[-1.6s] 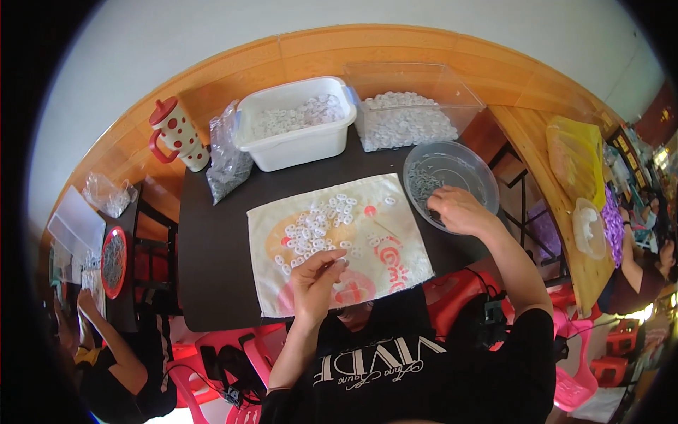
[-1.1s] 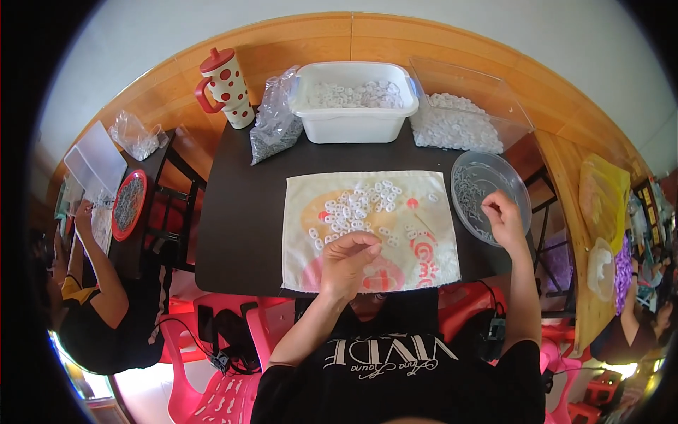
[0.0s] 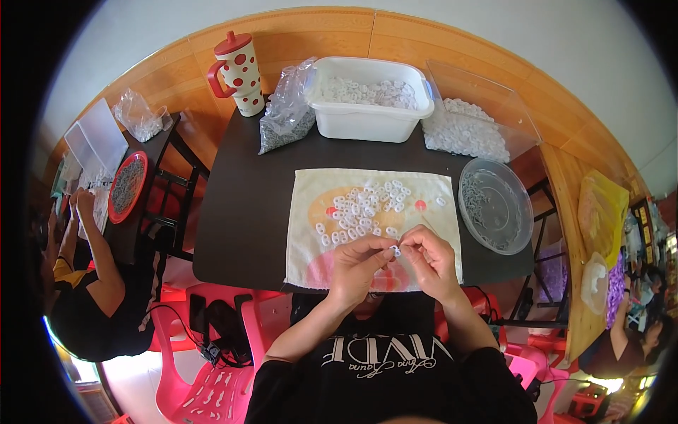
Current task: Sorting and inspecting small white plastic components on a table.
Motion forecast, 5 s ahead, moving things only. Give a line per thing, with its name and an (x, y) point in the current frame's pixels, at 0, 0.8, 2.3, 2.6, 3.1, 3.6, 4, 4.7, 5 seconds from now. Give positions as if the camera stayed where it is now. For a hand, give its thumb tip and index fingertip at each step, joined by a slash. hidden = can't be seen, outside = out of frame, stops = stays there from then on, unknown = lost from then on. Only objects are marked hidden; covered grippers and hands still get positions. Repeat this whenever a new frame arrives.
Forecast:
left hand: (390, 254)/(395, 241) (390, 254)/(393, 244) (380, 258)/(383, 234) (381, 257)/(383, 234) (380, 254)/(383, 237) (375, 257)/(383, 240) (377, 262)/(387, 253) stops
right hand: (403, 249)/(406, 248) (408, 247)/(405, 237) (397, 241)/(395, 237) (396, 243)/(395, 238) (392, 249)/(391, 244) (398, 256)/(392, 250) (398, 265)/(392, 260) (404, 263)/(395, 257) (405, 263)/(396, 256)

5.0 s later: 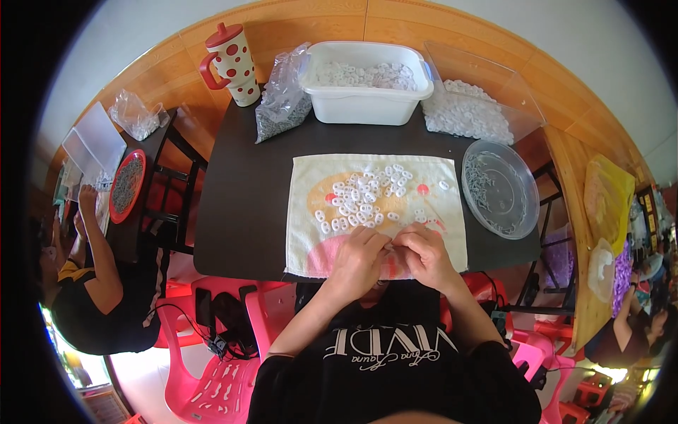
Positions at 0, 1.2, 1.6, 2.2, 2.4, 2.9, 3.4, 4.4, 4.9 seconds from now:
white oval plastic shell: hidden (397, 249) (398, 247) (398, 248) (398, 249) hidden hidden hidden (387, 230)
left hand: (381, 250)/(387, 241) (390, 254)/(399, 239) (392, 255)/(399, 237) (395, 255)/(402, 239) (396, 255)/(403, 239) (387, 250)/(396, 239) (377, 256)/(391, 246) (374, 261)/(385, 254) (372, 247)/(380, 245)
right hand: (408, 250)/(399, 243) (407, 246)/(405, 244) (407, 246)/(405, 244) (406, 246)/(407, 244) (406, 246)/(407, 246) (412, 247)/(403, 244) (401, 257)/(401, 254) (401, 266)/(399, 260) (396, 255)/(398, 254)

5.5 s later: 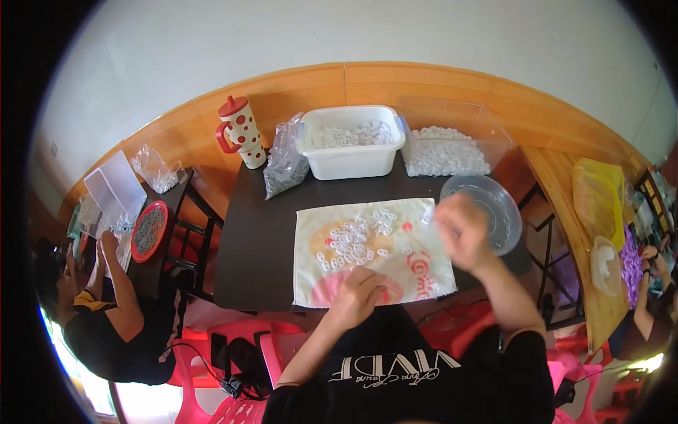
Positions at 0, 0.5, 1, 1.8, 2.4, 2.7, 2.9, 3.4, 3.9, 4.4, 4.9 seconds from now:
small white plastic insert: hidden hidden hidden (371, 263) (380, 266) stops
left hand: (381, 288)/(384, 279) (379, 294)/(385, 283) (379, 289)/(383, 280) (371, 264)/(373, 258) (378, 269)/(380, 262) (381, 268)/(384, 258) (383, 268)/(385, 260) (374, 267)/(380, 256) (373, 269)/(372, 247) stops
right hand: (440, 215)/(440, 213) (392, 215)/(383, 210) (401, 239)/(392, 232) (385, 257)/(384, 252) (478, 236)/(475, 231) (488, 233)/(480, 227) (470, 226)/(467, 222) (388, 258)/(387, 255) (386, 261)/(383, 257) (382, 259)/(384, 256) (388, 256)/(379, 247)

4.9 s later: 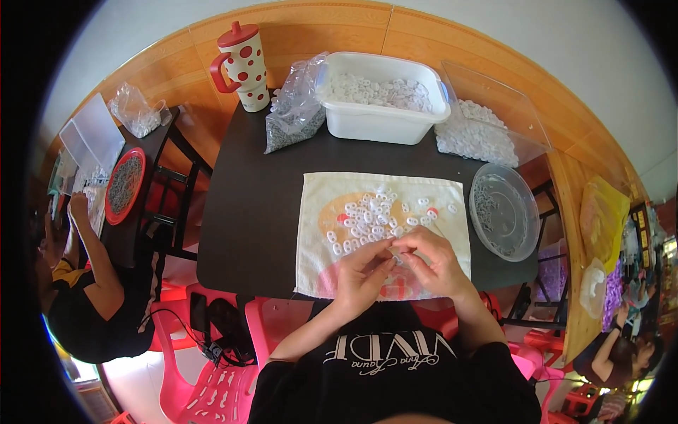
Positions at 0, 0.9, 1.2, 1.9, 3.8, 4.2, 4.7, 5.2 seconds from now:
white oval plastic shell: hidden hidden hidden (404, 251) hidden hidden (427, 229) hidden
left hand: (391, 263)/(393, 239) (381, 259)/(385, 248) (381, 258)/(385, 246) (390, 265)/(394, 244) (378, 267)/(391, 253) (377, 272)/(393, 258) (383, 267)/(394, 249) (382, 272)/(393, 257)
right hand: (409, 250)/(402, 240) (408, 254)/(408, 248) (414, 247)/(410, 242) (409, 247)/(405, 245) (400, 277)/(396, 268) (400, 281)/(396, 272) (438, 235)/(434, 230) (488, 178)/(488, 172)

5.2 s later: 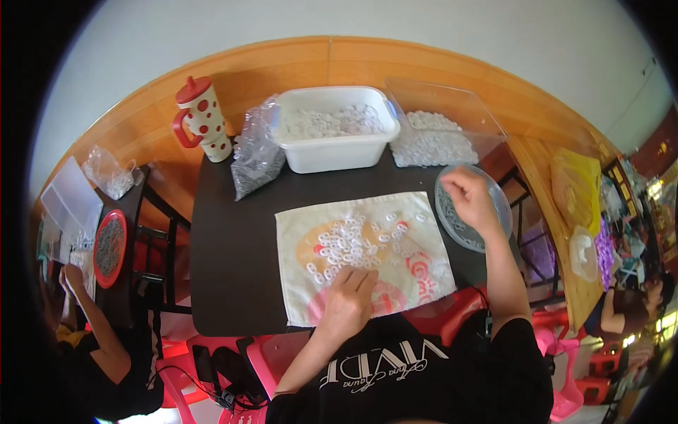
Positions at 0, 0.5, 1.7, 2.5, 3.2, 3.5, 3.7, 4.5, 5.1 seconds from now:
small white plastic insert: hidden hidden (386, 256) (382, 265) (388, 267) (388, 269) stops
small metal spring: hidden hidden (405, 253) (394, 256) (390, 262) (390, 262) (389, 263) (394, 265) (395, 266)
left hand: (368, 291)/(375, 275) (361, 281)/(366, 265) (386, 260)/(386, 248) (375, 268)/(378, 259) (383, 268)/(384, 262) stops
right hand: (450, 181)/(448, 176) (457, 226)/(454, 220) (407, 259)/(409, 254) (399, 256)/(397, 251) (400, 264)/(397, 258) (402, 265)/(397, 261) stops

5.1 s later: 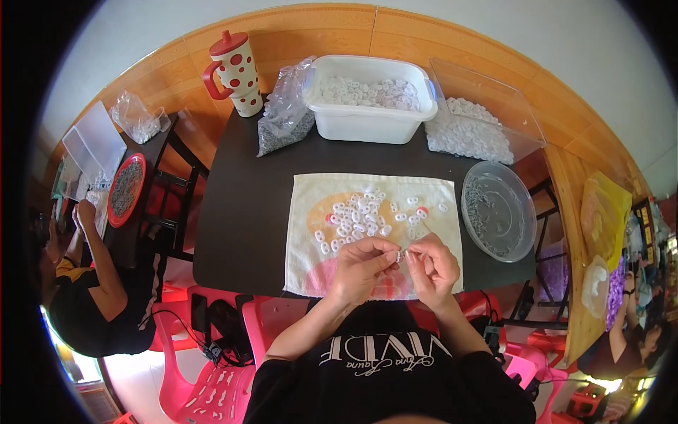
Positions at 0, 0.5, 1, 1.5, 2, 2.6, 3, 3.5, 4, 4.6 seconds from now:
small metal spring: (405, 251) (407, 253) (408, 249) (408, 252) hidden hidden hidden hidden (407, 257) (421, 247)
left hand: (390, 253)/(394, 246) (394, 256)/(398, 249) (395, 255)/(399, 248) (397, 257)/(398, 256) (398, 253)/(399, 261) (398, 256)/(401, 264) (400, 258)/(403, 260) (399, 263)/(402, 260) (396, 261)/(398, 261) (384, 257)/(393, 249)
right hand: (409, 253)/(414, 246) (411, 255)/(416, 250) (414, 248)/(420, 242) (412, 253)/(417, 248) (413, 257)/(416, 252) (412, 264)/(413, 262) (413, 254)/(416, 247) (414, 259)/(419, 251) (413, 261)/(417, 256) (422, 253)/(429, 243)

